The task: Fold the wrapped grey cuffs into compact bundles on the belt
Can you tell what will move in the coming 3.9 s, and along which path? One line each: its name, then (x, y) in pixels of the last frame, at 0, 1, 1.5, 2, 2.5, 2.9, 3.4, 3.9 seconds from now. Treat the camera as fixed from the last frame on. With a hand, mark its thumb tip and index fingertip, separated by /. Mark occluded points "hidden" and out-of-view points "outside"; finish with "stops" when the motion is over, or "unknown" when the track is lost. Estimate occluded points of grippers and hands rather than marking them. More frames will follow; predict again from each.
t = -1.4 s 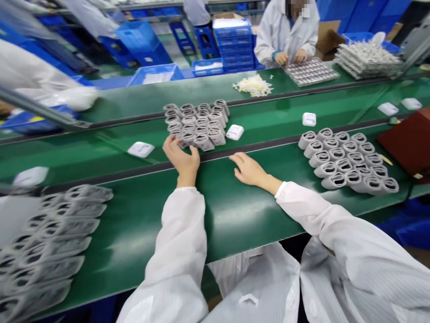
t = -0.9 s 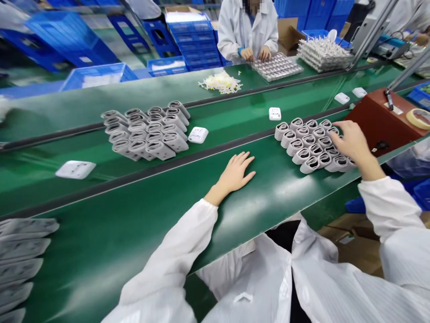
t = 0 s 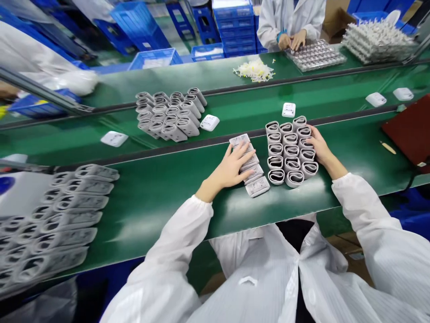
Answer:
row of five grey cuffs: (249, 166) (240, 162) (240, 162) (225, 166) (221, 171) (228, 166) (247, 142) (252, 141)
row of five grey cuffs: (275, 153) (259, 155) (250, 155) (248, 159) (247, 160) (253, 163) (262, 156) (258, 158)
row of five grey cuffs: (292, 154) (284, 157) (272, 163) (270, 165) (270, 168) (267, 178) stops
row of five grey cuffs: (306, 147) (307, 147) (305, 149) (288, 162) (292, 172) (280, 197) (263, 202) (272, 200)
left hand: (256, 168)/(259, 149) (293, 169)/(299, 149) (266, 181)/(270, 158) (272, 161)/(270, 142) (261, 151)/(257, 134) (265, 150)/(262, 143) (202, 122)/(211, 121) (217, 129)/(217, 129)
right hand: (305, 141)/(304, 126) (312, 140)/(307, 124) (309, 143)/(304, 123) (285, 156)/(278, 154) (280, 162)/(272, 153) (264, 214)/(251, 192) (294, 124)/(281, 119) (273, 118)/(270, 123)

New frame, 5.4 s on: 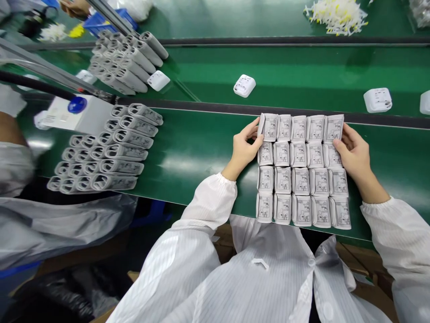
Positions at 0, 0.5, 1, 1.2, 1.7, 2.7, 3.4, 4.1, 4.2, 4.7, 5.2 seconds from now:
row of five grey cuffs: (300, 128) (299, 130) (299, 130) (298, 130) (298, 130) (304, 128) (308, 130) stops
left hand: (265, 134)/(261, 118) (261, 136)/(259, 119) (259, 135)/(258, 119) (259, 136)/(258, 119) (259, 135)/(258, 119) (251, 128)/(255, 118) (253, 133)/(256, 119) (255, 136)/(257, 122) (255, 136)/(257, 122) (260, 145)/(257, 125) (262, 145)/(257, 127)
right hand: (331, 142)/(335, 122) (330, 142)/(335, 122) (329, 142)/(335, 122) (329, 142)/(334, 122) (330, 142)/(334, 122) (345, 132)/(353, 111) (350, 134)/(357, 106) (351, 135)/(358, 110) (348, 133)/(356, 112) (345, 131)/(358, 120) (345, 132)/(358, 120)

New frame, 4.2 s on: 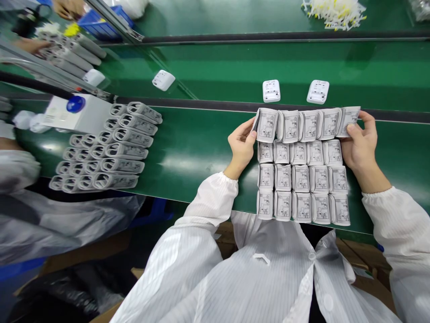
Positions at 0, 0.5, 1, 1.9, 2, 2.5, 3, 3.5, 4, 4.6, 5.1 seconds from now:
row of five grey cuffs: (308, 126) (309, 126) (310, 125) (308, 125) (308, 125) (305, 124) (303, 125) (303, 125) (301, 125) stops
left hand: (255, 132)/(257, 118) (260, 141)/(256, 121) (262, 141)/(257, 123) (255, 132)/(255, 119) (254, 130)/(255, 119) (249, 124)/(253, 116) (247, 123)/(253, 116) (246, 123)/(251, 116) (245, 120)/(251, 117) (244, 115)/(249, 121) (244, 116)/(249, 123)
right hand: (348, 128)/(356, 106) (345, 126)/(358, 114) (344, 126)/(358, 114) (344, 126)/(358, 115) (344, 126)/(358, 115) (345, 127)/(359, 116) (345, 128)/(357, 117) (346, 128)/(356, 117) (347, 130)/(357, 117) (346, 133)/(354, 117) (346, 132)/(352, 118)

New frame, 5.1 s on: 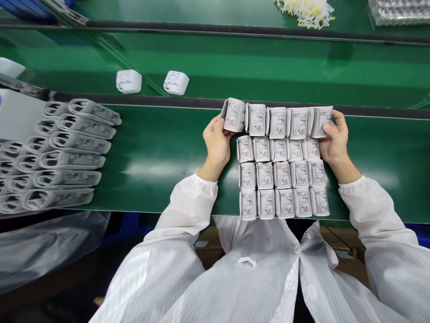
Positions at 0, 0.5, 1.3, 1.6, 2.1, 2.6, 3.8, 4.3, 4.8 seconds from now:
left hand: (220, 113)/(226, 120) (219, 113)/(226, 120) (223, 114)/(228, 117) (223, 114)/(226, 116) (221, 115)/(224, 118) (221, 115)/(224, 117) (244, 136)/(240, 141) (229, 131)/(233, 139) (232, 131)/(234, 140)
right hand: (322, 127)/(327, 114) (322, 127)/(326, 112) (318, 133)/(320, 109) (307, 147)/(311, 110) (306, 144)/(316, 108) (306, 144)/(315, 107) (317, 129)/(322, 140) (322, 131)/(325, 141) (321, 131)/(324, 141)

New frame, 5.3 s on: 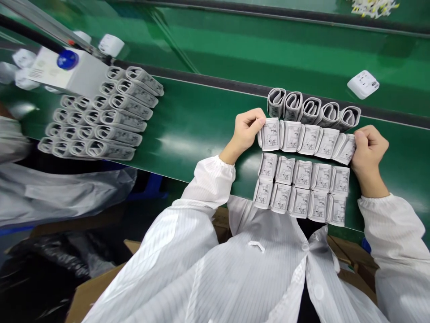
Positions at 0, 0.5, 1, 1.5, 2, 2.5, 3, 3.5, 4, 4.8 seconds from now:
left hand: (265, 116)/(260, 128) (260, 114)/(256, 127) (260, 114)/(256, 126) (259, 116)/(253, 126) (260, 114)/(250, 125) (260, 113)/(249, 125) (260, 115)/(249, 125) (256, 111)/(247, 125) stops

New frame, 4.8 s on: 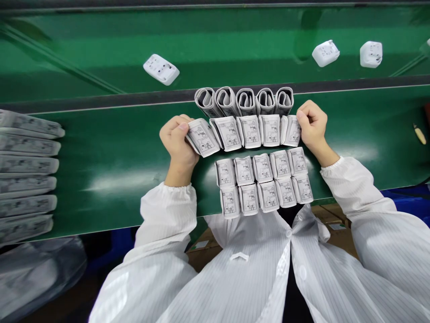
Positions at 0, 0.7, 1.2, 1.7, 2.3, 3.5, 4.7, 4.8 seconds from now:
row of five grey cuffs: (250, 131) (249, 131) (250, 131) (250, 131) (250, 131) (248, 133) (245, 137) (241, 140)
left hand: (186, 120)/(186, 137) (186, 118)/(184, 136) (188, 125)/(184, 137) (189, 125)/(186, 136) (189, 125)/(186, 137) (186, 129)/(185, 136) (176, 127)/(169, 139) (168, 127)/(160, 138)
right hand: (298, 112)/(302, 123) (298, 111)/(303, 123) (297, 110)/(302, 124) (297, 110)/(301, 124) (298, 109)/(302, 124) (295, 113)/(301, 126) (291, 109)/(304, 129) (293, 108)/(308, 132)

